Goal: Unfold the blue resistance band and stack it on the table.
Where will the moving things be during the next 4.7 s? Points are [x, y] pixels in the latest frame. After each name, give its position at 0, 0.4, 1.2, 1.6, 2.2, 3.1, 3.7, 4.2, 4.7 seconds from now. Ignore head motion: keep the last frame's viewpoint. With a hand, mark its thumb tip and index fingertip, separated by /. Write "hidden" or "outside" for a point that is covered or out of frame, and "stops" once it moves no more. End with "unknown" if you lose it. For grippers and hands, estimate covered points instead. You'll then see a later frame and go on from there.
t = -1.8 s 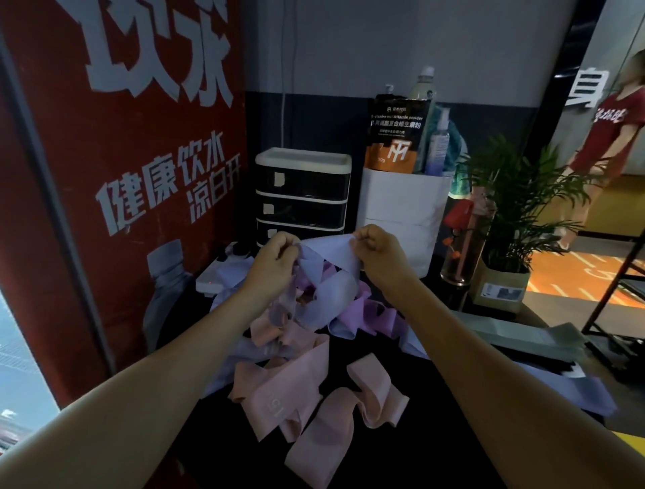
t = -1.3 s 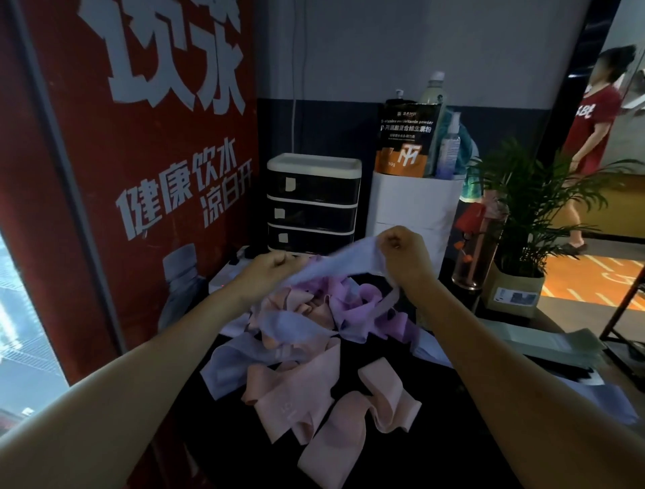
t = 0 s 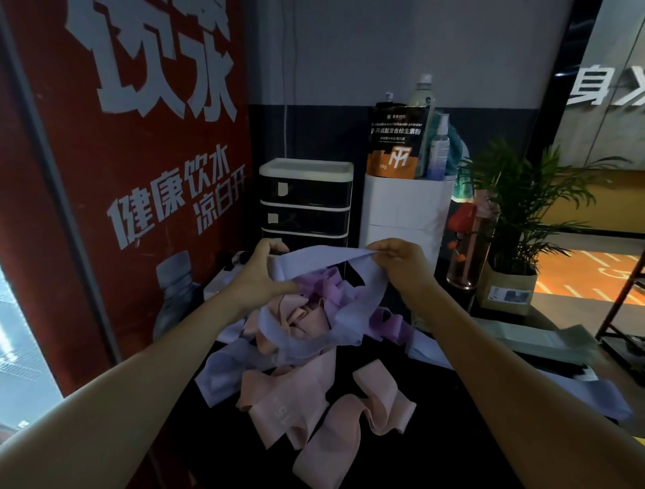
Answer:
blue resistance band: [328, 262] [340, 267] [349, 274] [377, 234] [387, 268] [413, 289] [434, 250] [460, 315] [490, 362]
left hand: [302, 283]/[290, 252] [289, 257]/[293, 268] [359, 254]/[355, 235] [317, 283]/[320, 285] [332, 283]/[338, 291] [450, 224]/[445, 207] [418, 207]/[406, 199] [397, 273]/[388, 269] [420, 327]/[421, 330]
right hand: [379, 257]/[365, 251] [386, 256]/[382, 257] [370, 192]/[362, 203] [440, 187]/[426, 196] [483, 228]/[471, 232] [455, 190]/[453, 192] [463, 295]/[486, 297] [555, 346]/[547, 348] [607, 376]/[606, 372]

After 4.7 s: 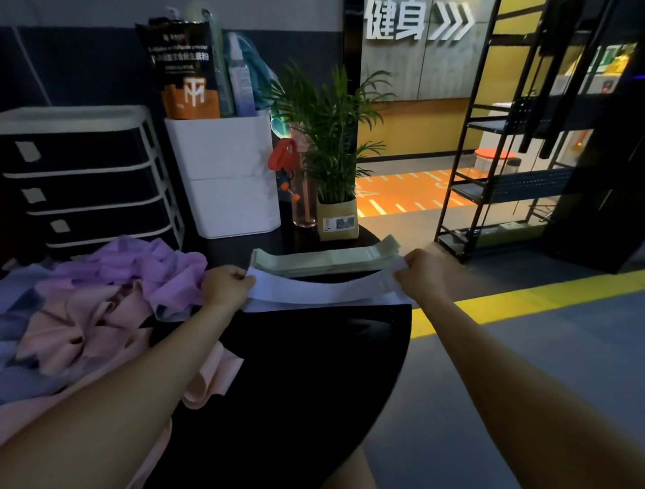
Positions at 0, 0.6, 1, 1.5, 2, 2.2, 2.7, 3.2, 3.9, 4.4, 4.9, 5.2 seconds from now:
blue resistance band: [322, 289] [319, 295] [319, 295] [316, 295] [311, 295] [319, 298] stops
blue resistance band: [30, 383] [30, 383] [30, 383] [30, 383] [30, 383] [30, 383] [30, 383] [19, 392] outside [104, 294] [169, 277] [195, 305]
left hand: [250, 278]/[252, 281] [254, 285]/[246, 284] [250, 297]/[247, 285] [248, 302]/[245, 288] [239, 290]/[240, 280] [209, 290]/[213, 276] [35, 356]/[47, 344] outside outside [73, 287]/[65, 265] [100, 235]/[103, 237] [158, 227]/[161, 228]
right hand: [402, 272]/[403, 268] [400, 282]/[396, 267] [321, 301]/[323, 288] [323, 300]/[319, 293] [315, 297]/[310, 282] [261, 291]/[259, 274] [95, 340]/[90, 331] [61, 370]/[65, 367] outside/[18, 271] [154, 211]/[158, 221] [236, 246]/[212, 241] [235, 272]/[211, 270]

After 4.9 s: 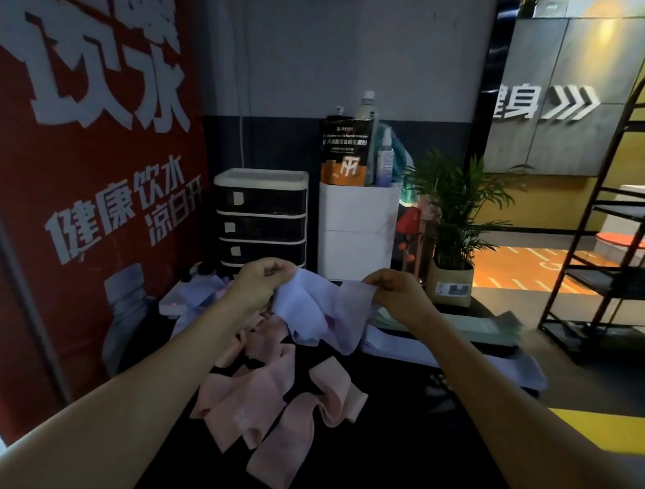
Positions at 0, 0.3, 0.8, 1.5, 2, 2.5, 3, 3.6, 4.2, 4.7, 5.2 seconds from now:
blue resistance band: [322, 308] [339, 336] [345, 319] [359, 288] [380, 287] [382, 295] [443, 336] [452, 354] stops
left hand: [293, 268]/[297, 269] [331, 268]/[335, 270] [331, 266]/[330, 265] [367, 236]/[369, 238] [339, 212]/[342, 212] [315, 246]/[318, 246] [356, 314]/[358, 312] [368, 335]/[366, 333] [367, 334]/[362, 331] [368, 353]/[369, 330] [364, 349]/[368, 334]
right hand: [380, 294]/[363, 286] [378, 316]/[358, 309] [364, 301]/[374, 291] [363, 266]/[366, 266] [379, 301]/[394, 301] [450, 337]/[459, 339] [519, 348]/[525, 348] [538, 368]/[538, 367] [493, 358]/[496, 349] [445, 367]/[439, 356] [449, 365]/[441, 357]

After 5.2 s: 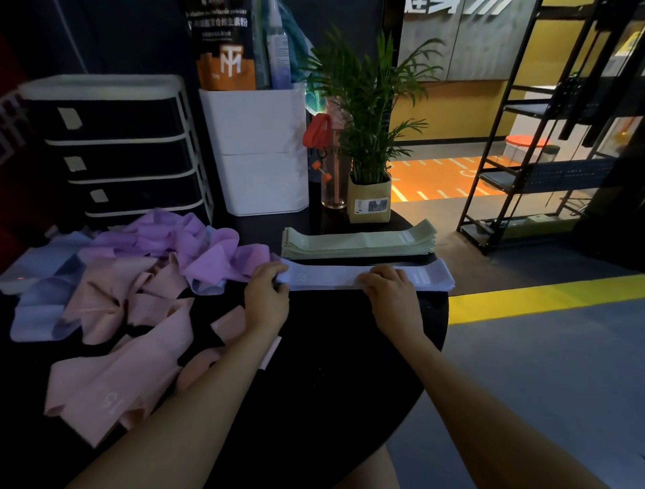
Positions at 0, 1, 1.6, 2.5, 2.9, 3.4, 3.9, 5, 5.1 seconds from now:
blue resistance band: [207, 286] [207, 286] [177, 237] [125, 206] [138, 207] [172, 200] [164, 203] [266, 182] [281, 196]
left hand: [279, 285]/[283, 269] [155, 286]/[155, 271] [147, 259]/[148, 252] [96, 147]/[111, 139] [94, 134]/[116, 138] [128, 111]/[155, 115] [188, 141]/[185, 157] [203, 120]/[201, 106] [217, 147]/[212, 134]
right hand: [367, 284]/[360, 278] [221, 282]/[219, 282] [190, 206]/[183, 213] [113, 157]/[103, 157] [142, 130]/[146, 118] [169, 116]/[159, 108] [230, 114]/[224, 135] [329, 234]/[338, 234] [354, 243]/[362, 245]

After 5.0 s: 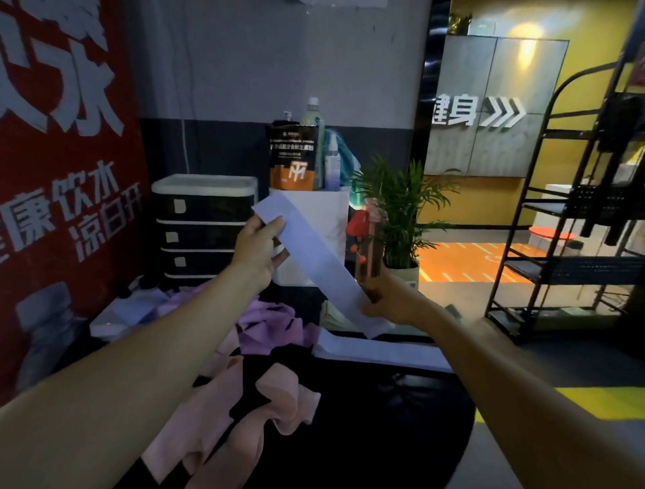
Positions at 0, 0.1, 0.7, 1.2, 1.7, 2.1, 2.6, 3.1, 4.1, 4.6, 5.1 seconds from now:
blue resistance band: [321, 264] [330, 275] [381, 333] [387, 348] [384, 349] [381, 348] [386, 351] [397, 351] [380, 348] [347, 345] [347, 345]
left hand: [282, 218]/[280, 208] [286, 236]/[282, 226] [315, 316]/[316, 313] [319, 328]/[319, 326] [316, 337]/[317, 327] [327, 358]/[328, 317] [332, 361]/[335, 319] [385, 365]/[386, 331] [320, 345]/[327, 324] [186, 332]/[188, 330] [117, 358]/[115, 346]
right hand: [366, 309]/[374, 310] [386, 319]/[394, 321] [467, 334]/[454, 332] [472, 343]/[459, 339] [391, 350]/[391, 328] [376, 367]/[375, 330] [383, 368]/[381, 331] [439, 370]/[434, 343] [357, 341]/[356, 317] [222, 324]/[224, 311] [174, 334]/[173, 320]

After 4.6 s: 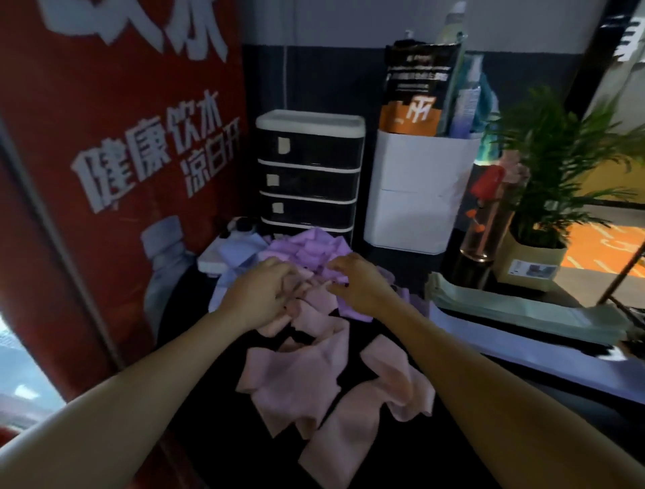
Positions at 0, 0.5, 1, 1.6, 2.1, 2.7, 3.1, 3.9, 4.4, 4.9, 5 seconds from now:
blue resistance band: [226, 287] [238, 290] [249, 251] [310, 200] [342, 216] [368, 213] [359, 220] [426, 277] [520, 326] [525, 349] [523, 349]
left hand: [297, 287]/[295, 284] [227, 298]/[224, 285] [257, 224]/[256, 215] [309, 136]/[303, 127] [341, 121]/[348, 120] [318, 106]/[326, 97] [276, 156]/[278, 150] [344, 227]/[348, 221] [422, 285]/[435, 285] [430, 316]/[435, 309] [432, 312]/[433, 305]
right hand: [331, 284]/[331, 270] [279, 285]/[278, 270] [263, 244]/[268, 231] [339, 122]/[335, 128] [385, 134]/[372, 122] [384, 231]/[395, 228] [429, 267]/[433, 270] [518, 318]/[525, 322] [628, 355]/[623, 352] [635, 369]/outside [629, 367]/[642, 370]

